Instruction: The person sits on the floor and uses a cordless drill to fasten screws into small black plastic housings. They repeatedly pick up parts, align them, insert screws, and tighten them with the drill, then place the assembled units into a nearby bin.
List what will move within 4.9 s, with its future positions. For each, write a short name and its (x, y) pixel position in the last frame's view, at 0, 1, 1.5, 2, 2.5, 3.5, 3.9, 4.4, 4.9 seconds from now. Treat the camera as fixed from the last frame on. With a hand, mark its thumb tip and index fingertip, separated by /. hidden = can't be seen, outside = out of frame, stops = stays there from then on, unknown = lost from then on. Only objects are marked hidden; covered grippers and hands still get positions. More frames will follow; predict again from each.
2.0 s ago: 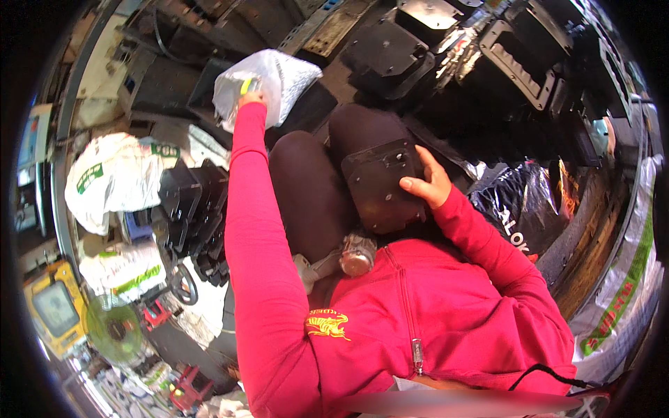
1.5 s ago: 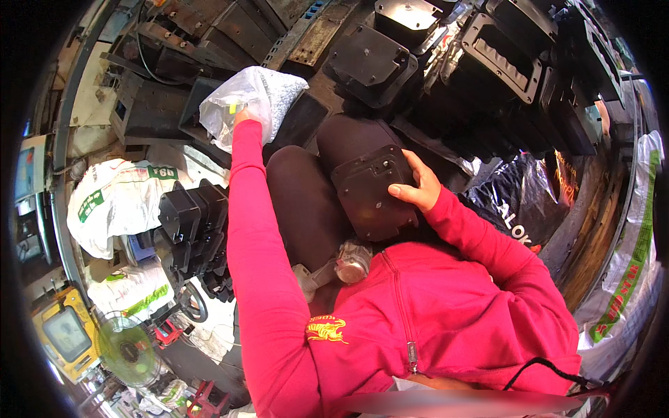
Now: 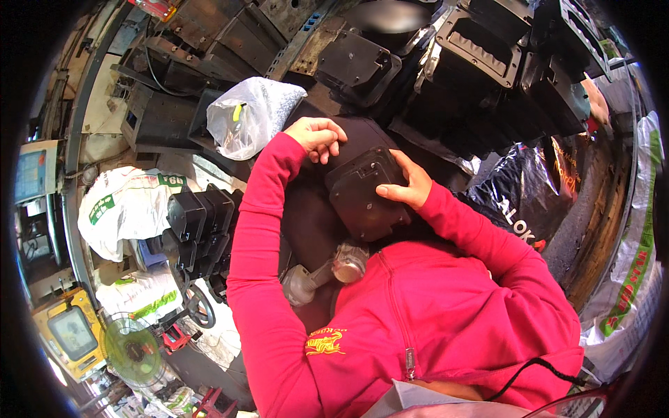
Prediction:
black plastic housing: (368, 193) (368, 194) (368, 197) (369, 199) (373, 205) (379, 217) stops
cordless drill: (343, 265) (343, 265) (343, 265) (343, 265) (343, 265) (308, 294) (324, 284) (329, 284) (330, 281)
left hand: (336, 138)/(344, 140) (334, 144)/(332, 138) (352, 169)/(357, 165) (359, 174)/(363, 172) (358, 174)/(355, 166) (329, 318)/(278, 265) (334, 303)/(306, 251) (336, 299)/(316, 247) (333, 297)/(328, 241)
right hand: (377, 190)/(376, 156) (376, 189)/(374, 157) (376, 192)/(374, 156) (377, 194)/(374, 158) (377, 198)/(376, 155) (390, 222)/(381, 188) (388, 225)/(381, 188) stops

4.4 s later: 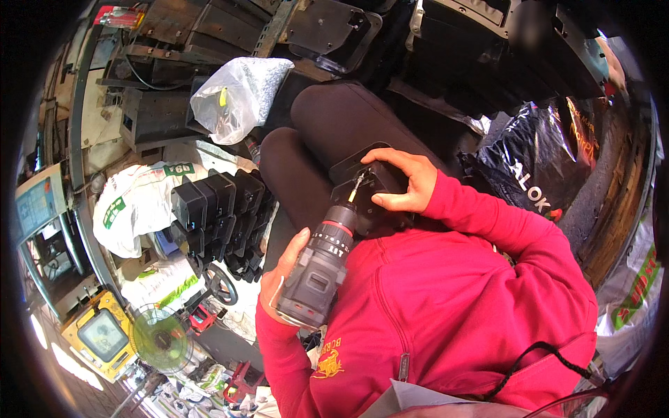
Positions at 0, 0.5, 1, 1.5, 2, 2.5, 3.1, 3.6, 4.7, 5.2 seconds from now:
black plastic housing: (371, 190) (370, 192) (369, 192) (370, 196) (380, 180) (364, 188) stops
cordless drill: (319, 268) (315, 266) (312, 257) (315, 249) (283, 259) (294, 266) (314, 280) (308, 283) (318, 282) (286, 265)
left hand: (329, 280)/(301, 231) (322, 281)/(309, 226) (315, 273)/(304, 217) (321, 266)/(309, 208) (306, 284)/(275, 232) (319, 270)/(278, 241) (339, 275)/(298, 247) (332, 273)/(291, 250) (340, 280)/(296, 252) (309, 275)/(271, 253)
right hand: (379, 201)/(368, 161) (377, 204)/(366, 164) (377, 207)/(363, 167) (372, 202)/(356, 167) (382, 182)/(353, 136) (350, 212)/(308, 178) (342, 271)/(296, 256) (330, 280)/(287, 263) (345, 270)/(300, 259) (372, 190)/(369, 113)

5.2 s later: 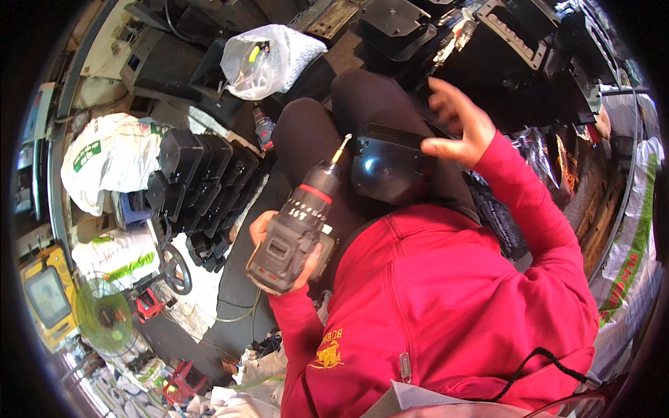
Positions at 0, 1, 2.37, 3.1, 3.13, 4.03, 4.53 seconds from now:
cordless drill: (295, 230) (248, 76) (267, 208) (271, 210) (271, 210) (294, 202) (306, 218)
left hand: (319, 246)/(278, 215) (264, 86)/(259, 86) (288, 237)/(256, 190) (297, 244)/(259, 192) (298, 245)/(261, 192) (316, 222)/(273, 180) (324, 229)/(286, 190)
right hand: (417, 156)/(425, 91) (374, 155)/(350, 114) (364, 112)/(340, 112) (375, 109)/(361, 118) (378, 103)/(365, 112) (381, 103)/(361, 107) (380, 109)/(361, 121)

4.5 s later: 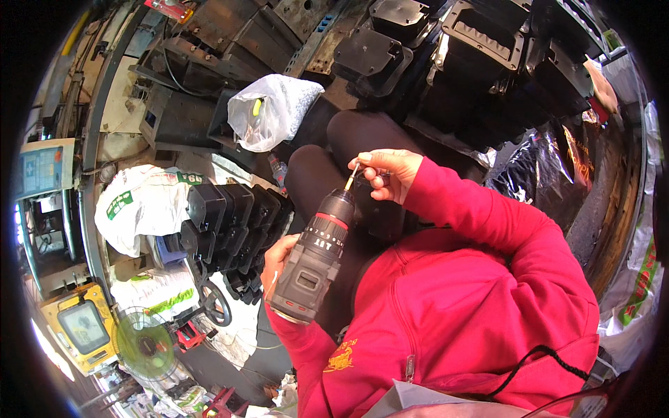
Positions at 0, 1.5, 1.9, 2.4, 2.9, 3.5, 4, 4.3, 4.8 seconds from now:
black plastic housing: (380, 212) (391, 207) (389, 209) (391, 212) (390, 207) (395, 222) stops
cordless drill: (314, 258) (319, 248) (325, 261) (322, 254) (315, 259) (329, 268) (334, 277) (321, 270) (294, 283)
left hand: (330, 267)/(295, 236) (333, 263)/(314, 217) (333, 274)/(314, 233) (341, 277)/(319, 225) (334, 281)/(305, 232) (356, 269)/(326, 236) (358, 280)/(327, 242) (351, 272)/(315, 240) (316, 297)/(294, 262)
right hand: (363, 154)/(351, 167) (377, 174)/(382, 180) (377, 175)/(386, 184) (379, 181)/(389, 190) (378, 172)/(385, 166) (371, 249)/(339, 221) (375, 252)/(344, 228) (356, 238)/(341, 225) (372, 126)/(345, 158)

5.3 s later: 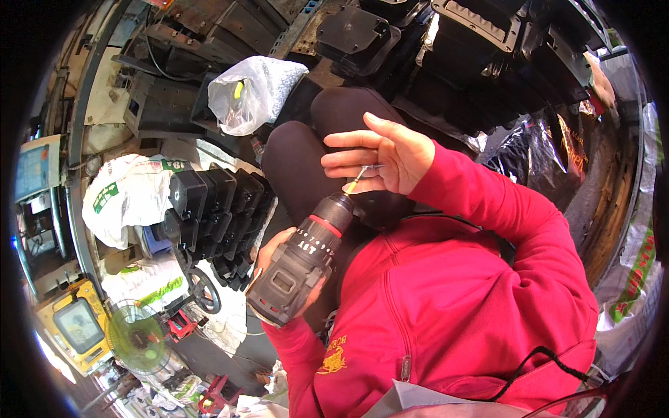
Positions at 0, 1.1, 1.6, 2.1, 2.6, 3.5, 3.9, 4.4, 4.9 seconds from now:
black plastic housing: (380, 206) (380, 206) (380, 206) (381, 187) (381, 187) (377, 193) (376, 195) (382, 185) (358, 153)
cordless drill: (300, 259) (291, 261) (313, 261) (291, 262) (309, 246) (313, 257) (313, 256) (285, 257) (299, 269)
left hand: (324, 280)/(286, 234) (320, 283)/(277, 236) (325, 263)/(288, 231) (315, 280)/(277, 234) (324, 260)/(302, 211) (331, 276)/(308, 225) (332, 274)/(312, 226) (312, 277)/(277, 232) (327, 261)/(285, 229)
right hand: (367, 112)/(329, 145) (357, 154)/(343, 155) (359, 144)/(342, 146) (379, 143)/(388, 148) (367, 152)/(383, 162) (366, 161)/(376, 170) (365, 162)/(378, 171) (386, 136)/(392, 124) (332, 249)/(288, 230)

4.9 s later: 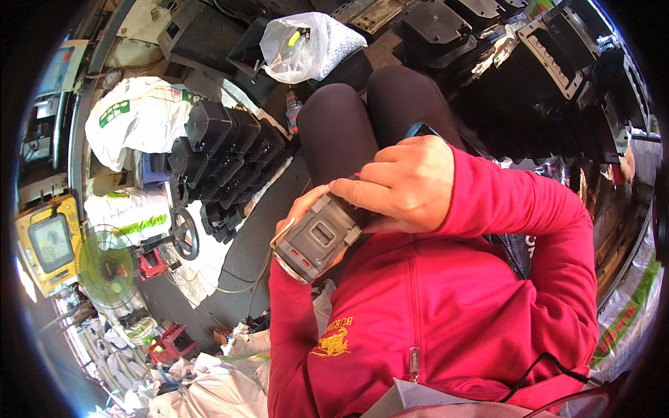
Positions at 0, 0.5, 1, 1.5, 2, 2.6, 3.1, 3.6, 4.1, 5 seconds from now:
black plastic housing: (422, 133) (422, 133) (423, 157) (423, 172) (455, 88) (315, 188) (281, 203) (184, 220) (177, 186) (190, 174)
cordless drill: (323, 231) (334, 235) (341, 246) (312, 207) (381, 214) stops
black plastic housing: (208, 126) (208, 126) (208, 126) (208, 126) (208, 126) (208, 126) (208, 126) (208, 126) (208, 126) (225, 104)
left hand: (350, 231)/(321, 185) (358, 240)/(326, 186) (365, 258)/(327, 187) (332, 225)/(302, 187) (381, 233)/(375, 190) (313, 232)/(254, 194) (285, 242)/(228, 214) (199, 228)/(168, 237) (183, 184)/(163, 197) (200, 177)/(180, 188)
right hand: (372, 217)/(338, 184) (373, 221)/(359, 198) (387, 229)/(346, 199) (442, 146)/(462, 146) (489, 85)/(478, 78) (314, 138)/(308, 157) (285, 167)/(291, 178) (280, 162)/(289, 194) (281, 166)/(292, 194) (232, 84)/(255, 71)

